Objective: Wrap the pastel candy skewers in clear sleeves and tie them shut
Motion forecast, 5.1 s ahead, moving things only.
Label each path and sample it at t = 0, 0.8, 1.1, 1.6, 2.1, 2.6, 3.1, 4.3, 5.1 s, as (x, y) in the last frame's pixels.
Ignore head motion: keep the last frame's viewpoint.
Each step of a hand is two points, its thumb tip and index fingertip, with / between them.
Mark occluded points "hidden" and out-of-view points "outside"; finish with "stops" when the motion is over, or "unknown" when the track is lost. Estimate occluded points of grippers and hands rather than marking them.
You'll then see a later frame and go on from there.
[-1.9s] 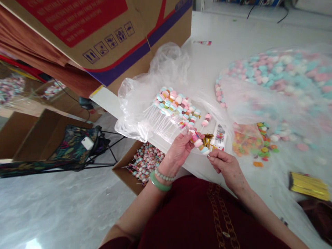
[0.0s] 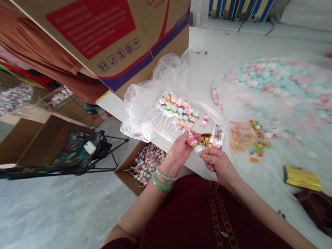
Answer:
pastel marshmallow skewer with blue-white base: (192, 142) (201, 163) (203, 178) (205, 177) (209, 163) (209, 162) (209, 160) stops
clear printed candy sleeve: (189, 138) (194, 156) (198, 170) (200, 171) (204, 157) (204, 154) (205, 155) (206, 154) (207, 155)
left hand: (188, 129)/(195, 134) (199, 147)/(199, 143) (203, 160)/(206, 162) (202, 162)/(207, 166) (207, 152)/(210, 154) (207, 150)/(208, 148) (210, 153)/(212, 157) (210, 151)/(210, 149) (213, 154)/(212, 152)
right hand: (201, 155)/(201, 157) (214, 179)/(211, 182) (215, 201)/(215, 199) (215, 191)/(222, 197) (218, 180)/(217, 184) (221, 187)/(218, 190) (216, 173)/(216, 178) (216, 173)/(214, 180) (216, 174)/(214, 181)

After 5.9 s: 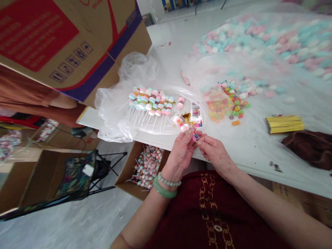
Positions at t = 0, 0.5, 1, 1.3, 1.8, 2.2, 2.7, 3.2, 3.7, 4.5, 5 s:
pastel marshmallow skewer with blue-white base: (188, 131) (183, 128) (175, 130) (169, 133) (177, 132) (178, 130) (164, 125) (180, 125) (180, 127) (172, 148) (167, 162)
clear printed candy sleeve: (186, 129) (183, 128) (177, 132) (169, 133) (178, 130) (178, 130) (164, 125) (180, 125) (180, 127) (172, 148) (167, 162)
gold twist tie: hidden hidden hidden hidden hidden hidden (193, 118) (179, 136) (176, 139) (173, 145) (171, 150)
left hand: (192, 130)/(194, 129) (197, 135)/(195, 139) (187, 132)/(190, 135) (183, 134)/(186, 133) (178, 146)/(184, 155) (175, 145)/(177, 152) (166, 137)/(170, 142) (179, 135)/(181, 144) (178, 137)/(180, 145) (165, 149)/(174, 151) (164, 156)/(182, 161)
right hand: (197, 144)/(199, 150) (199, 144)/(194, 135) (193, 145)/(189, 141) (186, 142)/(185, 148) (174, 143)/(175, 138) (180, 126)/(181, 129) (198, 118)/(197, 121) (183, 137)/(179, 141) (181, 141)/(184, 138) (177, 143)/(178, 150) (175, 149)/(178, 153)

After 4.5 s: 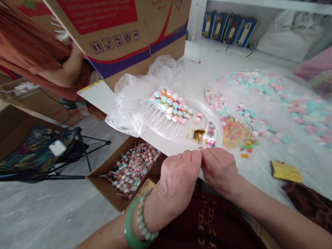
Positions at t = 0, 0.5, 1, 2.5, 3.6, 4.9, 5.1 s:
pastel marshmallow skewer with blue-white base: (189, 160) (181, 174) (148, 174) hidden hidden hidden hidden
clear printed candy sleeve: (189, 160) (181, 174) (149, 173) hidden hidden hidden hidden
gold twist tie: (190, 158) (188, 162) (158, 168) hidden hidden hidden hidden
pastel marshmallow skewer, mostly pink: (198, 118) (198, 118) (198, 118) (198, 118) (192, 133) (196, 137) (196, 137)
clear printed candy sleeve: hidden hidden hidden (179, 151) (187, 146) (190, 151) (192, 152)
left hand: (189, 161)/(196, 165) (183, 167)/(194, 177) (149, 177)/(150, 173) (185, 147)/(185, 151) (195, 141)/(195, 146) (185, 139)/(184, 139) (180, 136)/(183, 138)
right hand: (201, 158)/(199, 166) (192, 162)/(192, 167) (196, 152)/(193, 156) (194, 139)/(193, 143) (203, 152)/(204, 156) (202, 157)/(203, 163) (203, 157)/(203, 162)

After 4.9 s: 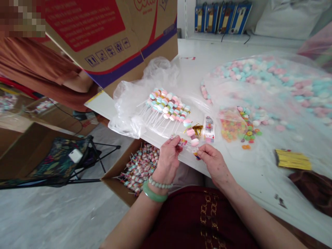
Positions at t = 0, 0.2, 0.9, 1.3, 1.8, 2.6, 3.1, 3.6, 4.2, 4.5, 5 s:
pastel marshmallow skewer, mostly pink: (191, 133) (191, 133) (201, 136) (190, 142) stops
clear printed candy sleeve: (187, 147) (188, 147) (177, 135) (172, 134) (170, 133) (169, 132) (168, 133) (173, 134) (172, 137) stops
left hand: (181, 136)/(181, 136) (176, 134)/(179, 135) (169, 133)/(170, 133) (165, 133)/(166, 132) (163, 132)/(165, 131) (161, 130)/(164, 131) (161, 132)/(165, 133) (166, 135)/(168, 134) (168, 134)/(170, 135) (169, 135)/(171, 136) (169, 135)/(172, 137)
right hand: (198, 152)/(199, 157) (199, 151)/(200, 157) (213, 155)/(211, 159) (210, 160)/(206, 162) (210, 161)/(205, 162) (214, 162)/(208, 158) (212, 161)/(208, 157) (213, 159)/(209, 157) (215, 161)/(207, 156) stops

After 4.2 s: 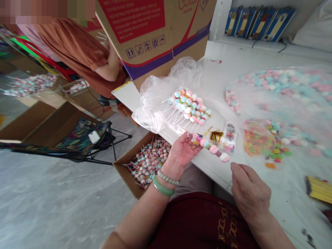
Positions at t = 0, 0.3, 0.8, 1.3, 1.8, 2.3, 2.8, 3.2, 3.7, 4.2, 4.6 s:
left hand: (188, 133)/(191, 135) (188, 135)/(191, 136) (188, 135)/(192, 138) (190, 136)/(194, 138) (193, 137)/(195, 138) (194, 137)/(198, 138) (196, 137)/(200, 139) (195, 135)/(197, 138) (192, 135)/(194, 138) (194, 139)/(199, 140) (195, 139)/(197, 140)

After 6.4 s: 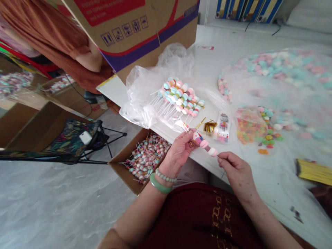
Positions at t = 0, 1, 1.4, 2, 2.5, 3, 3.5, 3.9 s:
clear printed candy sleeve: (189, 131) (194, 133) (200, 133) (199, 137) (202, 138) (197, 137) (199, 138) (196, 140)
left hand: (194, 131)/(195, 131) (199, 134)/(198, 133) (198, 129)/(206, 135) (196, 128)/(205, 135) (202, 132)/(208, 139) (195, 130)/(202, 137) (200, 133)/(208, 141) (195, 133)/(205, 144)
right hand: (219, 159)/(217, 160) (216, 159)/(215, 163) (215, 156)/(212, 159) (215, 157)/(211, 159) (215, 154)/(213, 156) (213, 154)/(212, 156) stops

